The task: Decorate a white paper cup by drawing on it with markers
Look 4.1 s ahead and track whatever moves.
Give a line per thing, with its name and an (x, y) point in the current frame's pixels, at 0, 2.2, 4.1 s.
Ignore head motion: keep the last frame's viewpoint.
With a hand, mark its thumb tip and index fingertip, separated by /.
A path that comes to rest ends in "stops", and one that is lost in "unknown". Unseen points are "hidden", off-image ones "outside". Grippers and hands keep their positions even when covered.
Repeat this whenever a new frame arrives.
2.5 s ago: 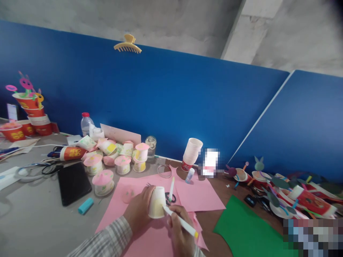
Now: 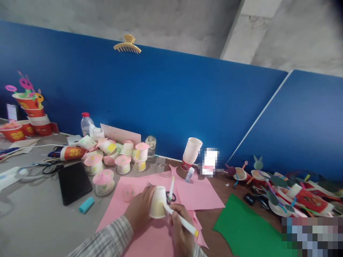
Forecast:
left hand: (161, 209)/(158, 189) (162, 210)/(159, 189) (157, 208)/(150, 182)
right hand: (174, 212)/(170, 210) (177, 212)/(171, 209) (168, 212)/(172, 199)

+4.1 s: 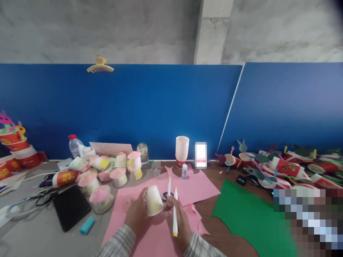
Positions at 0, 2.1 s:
right hand: (167, 211)/(167, 198) (167, 214)/(164, 205)

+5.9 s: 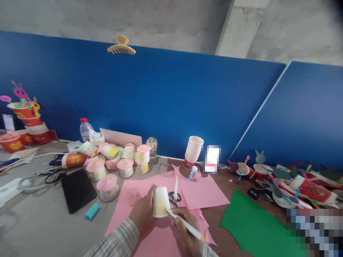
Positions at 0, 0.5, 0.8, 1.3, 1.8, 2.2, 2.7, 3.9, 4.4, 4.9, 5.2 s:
right hand: (177, 217)/(173, 215) (173, 214)/(172, 208) (173, 214)/(172, 208) (175, 219)/(172, 218) (174, 217)/(172, 214) (174, 215)/(172, 211) (176, 215)/(172, 214) (175, 219)/(171, 221) (172, 215)/(171, 210) (172, 214)/(170, 208) (174, 220)/(171, 222)

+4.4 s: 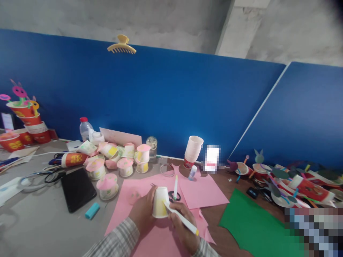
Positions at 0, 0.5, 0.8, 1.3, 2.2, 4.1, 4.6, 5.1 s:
left hand: (163, 210)/(158, 187) (162, 210)/(158, 188) (161, 209)/(159, 188) (162, 210)/(158, 188) (163, 210)/(163, 193) (165, 210)/(162, 191) stops
right hand: (172, 214)/(170, 209) (172, 213)/(170, 208) (174, 219)/(170, 221) (175, 218)/(171, 219) (175, 215)/(172, 209) (176, 212)/(174, 209) (178, 211)/(175, 212) (178, 211)/(176, 213)

